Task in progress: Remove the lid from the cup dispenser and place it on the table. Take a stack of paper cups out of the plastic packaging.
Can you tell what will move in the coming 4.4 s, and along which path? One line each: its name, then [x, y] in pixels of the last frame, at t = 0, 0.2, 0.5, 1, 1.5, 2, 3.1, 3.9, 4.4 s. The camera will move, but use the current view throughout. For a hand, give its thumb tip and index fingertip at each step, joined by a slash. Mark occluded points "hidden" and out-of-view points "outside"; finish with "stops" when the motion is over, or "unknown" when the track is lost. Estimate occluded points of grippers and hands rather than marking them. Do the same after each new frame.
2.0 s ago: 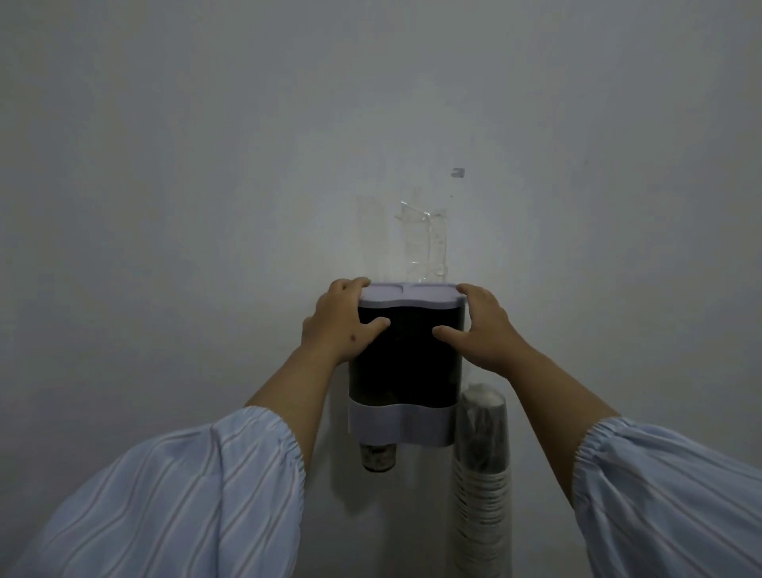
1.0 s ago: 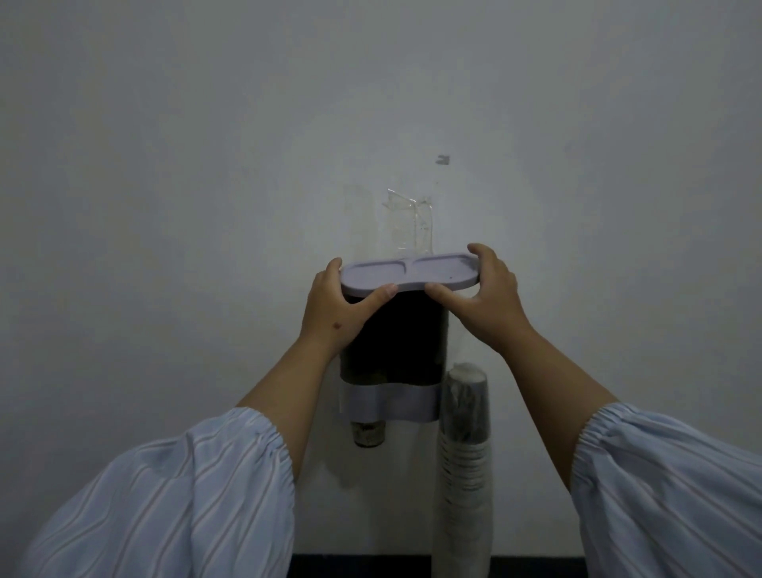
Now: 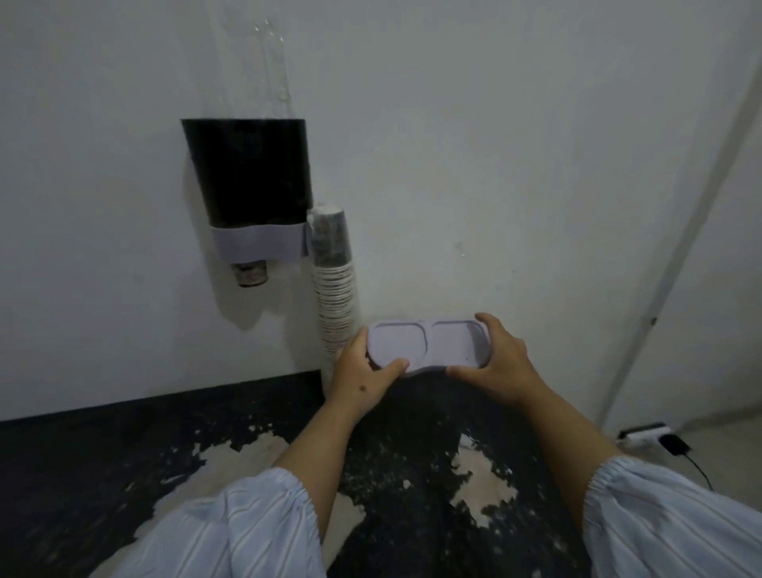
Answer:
lavender dispenser lid: [429, 344] [446, 405] [457, 468] [454, 504] [430, 501] stops
stack of paper cups: [336, 296] [336, 296] [336, 296] [336, 296] [336, 296] [336, 300] [346, 315] [357, 381] [330, 392]
clear plastic cup sleeve: [335, 286] [335, 286] [335, 286] [335, 286] [335, 286] [335, 292] [346, 307] [357, 381] [329, 400]
left hand: [406, 357]/[384, 326] [426, 416]/[409, 386] [437, 471]/[415, 445] [442, 516]/[425, 486] [400, 437]/[370, 407] [356, 350]/[337, 321] [340, 361]/[333, 311] [328, 349]/[338, 337] [295, 322]/[316, 328]
right hand: [446, 371]/[473, 318] [465, 433]/[487, 376] [476, 497]/[495, 438] [477, 523]/[491, 457] [429, 437]/[442, 387] [347, 355]/[367, 315] [335, 351]/[345, 314] [355, 339]/[350, 337] [325, 349]/[324, 318]

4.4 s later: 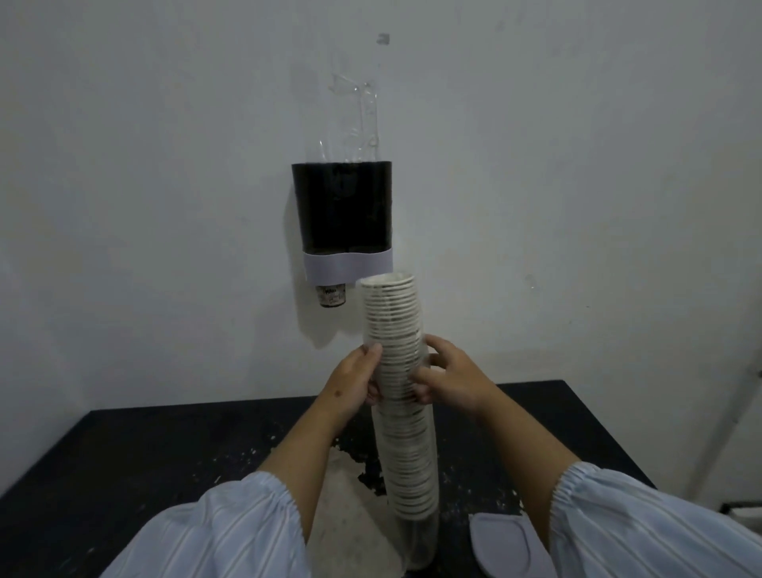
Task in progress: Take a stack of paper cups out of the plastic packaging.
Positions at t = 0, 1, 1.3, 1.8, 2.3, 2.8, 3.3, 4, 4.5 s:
stack of paper cups: [402, 411] [386, 400] [385, 395] [382, 396] [381, 394] [379, 394] [382, 387] stops
clear plastic cup sleeve: [402, 420] [386, 412] [385, 404] [382, 404] [382, 408] [380, 415] [383, 445] [385, 459] [385, 467]
left hand: [379, 342]/[397, 349] [405, 335]/[373, 303] [399, 357]/[372, 324] [400, 313]/[376, 277] [399, 378]/[375, 339] [398, 322]/[367, 291] [400, 400]/[379, 361] [398, 404]/[379, 365] [397, 433]/[371, 386]
right hand: [406, 369]/[404, 340] [365, 378]/[390, 324] [365, 403]/[384, 352] [357, 360]/[388, 290] [363, 415]/[382, 359] [355, 371]/[390, 308] [366, 422]/[385, 367] [372, 421]/[388, 366] [378, 446]/[390, 386]

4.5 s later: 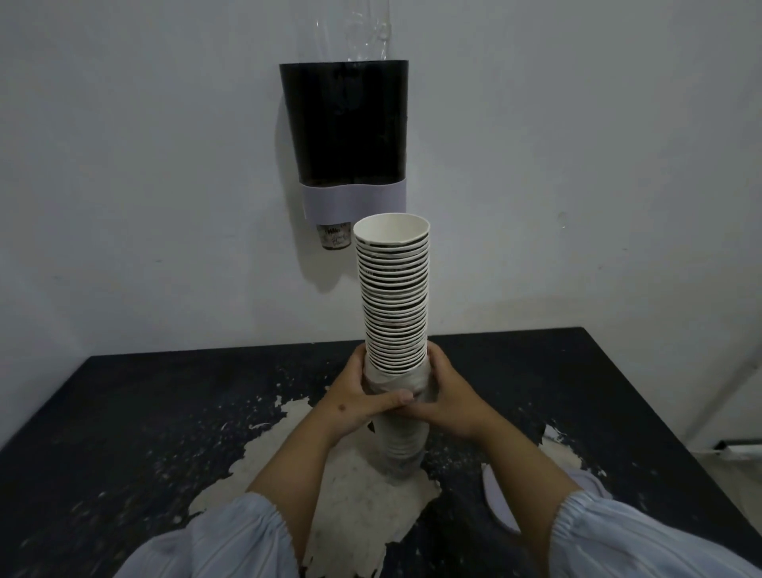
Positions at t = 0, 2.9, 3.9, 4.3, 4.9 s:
stack of paper cups: [396, 340] [395, 329] [401, 323] [397, 297] [458, 274]
clear plastic cup sleeve: [400, 429] [402, 453] hidden hidden [412, 463]
left hand: [415, 395]/[383, 339] [421, 436]/[395, 379] unknown
right hand: [392, 406]/[405, 341] [390, 467]/[395, 397] [381, 457]/[404, 391] [383, 426]/[404, 367] [412, 397]/[441, 346]

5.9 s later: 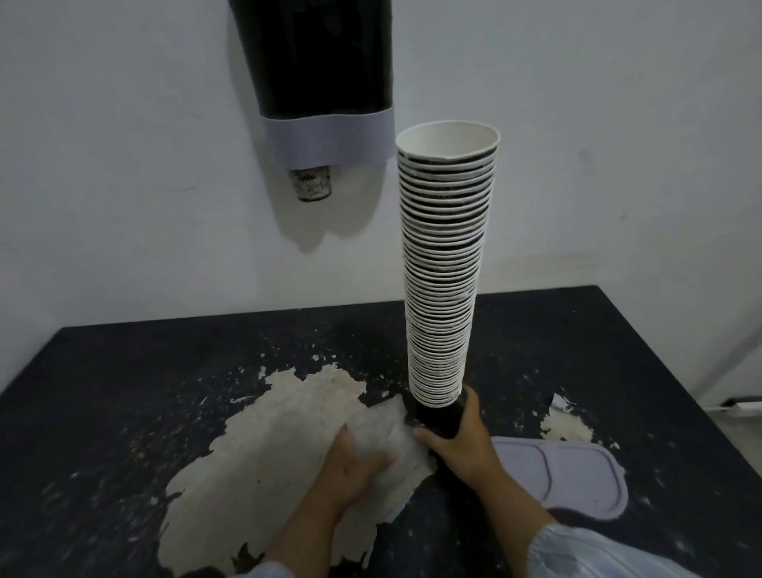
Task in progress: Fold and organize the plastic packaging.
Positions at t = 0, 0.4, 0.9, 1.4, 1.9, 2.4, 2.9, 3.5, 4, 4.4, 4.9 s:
clear plastic cup sleeve: [385, 436] [367, 446] [328, 417] [288, 379] [247, 365] [220, 342] [190, 342] [233, 345] [236, 344] [228, 339] [233, 352]
left hand: [395, 451]/[372, 418] [371, 437]/[329, 425] [353, 405]/[340, 393] [295, 399]/[300, 373] [166, 358]/[174, 354] [160, 349]/[167, 362] [132, 327]/[168, 322] [110, 310]/[105, 308] [164, 323]/[170, 326] [81, 315]/[84, 303] [52, 309]/[50, 291]
right hand: [412, 431]/[451, 376] [405, 444]/[416, 447] [338, 414]/[334, 387] [295, 395]/[301, 350] [336, 332]/[329, 345] [244, 353]/[277, 283] [217, 346]/[237, 330] [231, 322]/[252, 339] [206, 320]/[223, 329] [223, 340]/[242, 358] [272, 352]/[279, 374]

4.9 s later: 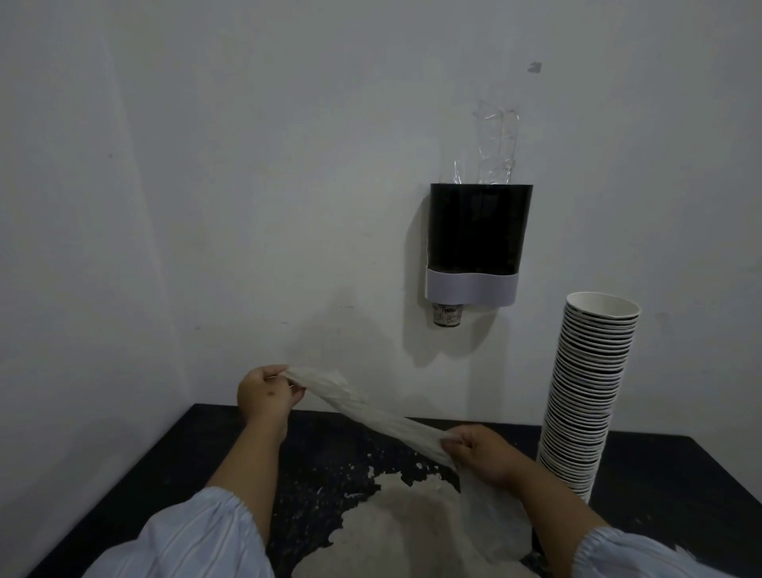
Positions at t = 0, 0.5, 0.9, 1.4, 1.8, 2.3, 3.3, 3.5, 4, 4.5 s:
clear plastic cup sleeve: [411, 434] [398, 467] [404, 417] [387, 422] [379, 418] [399, 406] [404, 432] [403, 417] [416, 417] [412, 424]
left hand: [285, 380]/[287, 368] [346, 374]/[352, 379] [357, 376]/[354, 351] [399, 394]/[383, 384] [359, 363]/[358, 391] [273, 364]/[289, 379] [379, 369]/[385, 378] [338, 355]/[344, 351] [350, 352]/[335, 344] [332, 348]/[340, 342]
right hand: [441, 439]/[454, 457] [377, 446]/[391, 428] [410, 427]/[413, 426] [391, 419]/[401, 414] [399, 411]/[403, 412] [428, 408]/[432, 419] [387, 408]/[405, 377] [411, 408]/[400, 398] [413, 414]/[407, 427] [419, 415]/[407, 444]

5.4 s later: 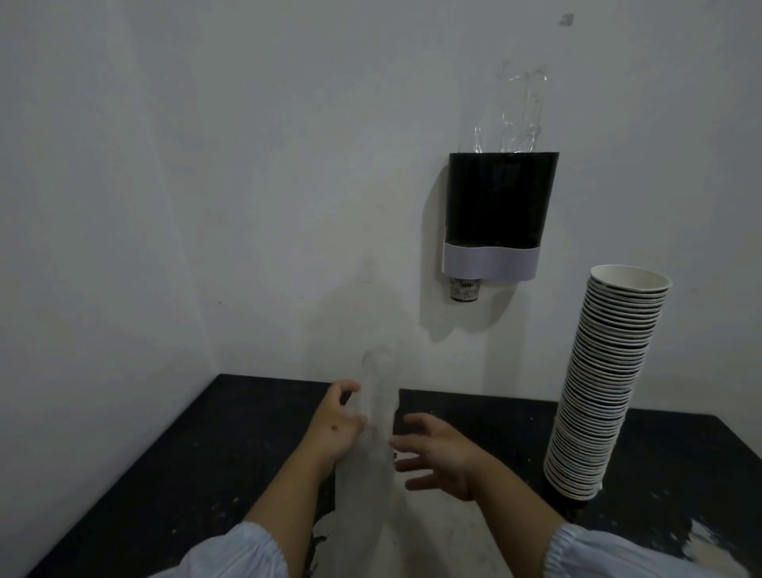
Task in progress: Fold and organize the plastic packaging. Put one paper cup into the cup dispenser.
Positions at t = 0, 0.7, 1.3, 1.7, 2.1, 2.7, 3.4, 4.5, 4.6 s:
stack of paper cups: [601, 384] [601, 384] [601, 384] [606, 382] [606, 380] [607, 377] [606, 378] [642, 275] [646, 259]
clear plastic cup sleeve: [369, 459] [381, 494] [422, 450] stops
left hand: [366, 411]/[364, 382] [395, 469]/[386, 437] [534, 462]/[521, 417] [600, 446]/[553, 383] [608, 430]/[547, 360] [611, 421]/[553, 356] [610, 426]/[571, 381] [631, 358]/[603, 310] [630, 340]/[599, 289]
right hand: [381, 440]/[397, 415] [419, 480]/[431, 455] [562, 459]/[586, 458] [587, 425]/[625, 396] [579, 416]/[613, 370] [582, 415]/[609, 365] [582, 416]/[618, 360] [601, 347]/[633, 295] [603, 330]/[635, 279]

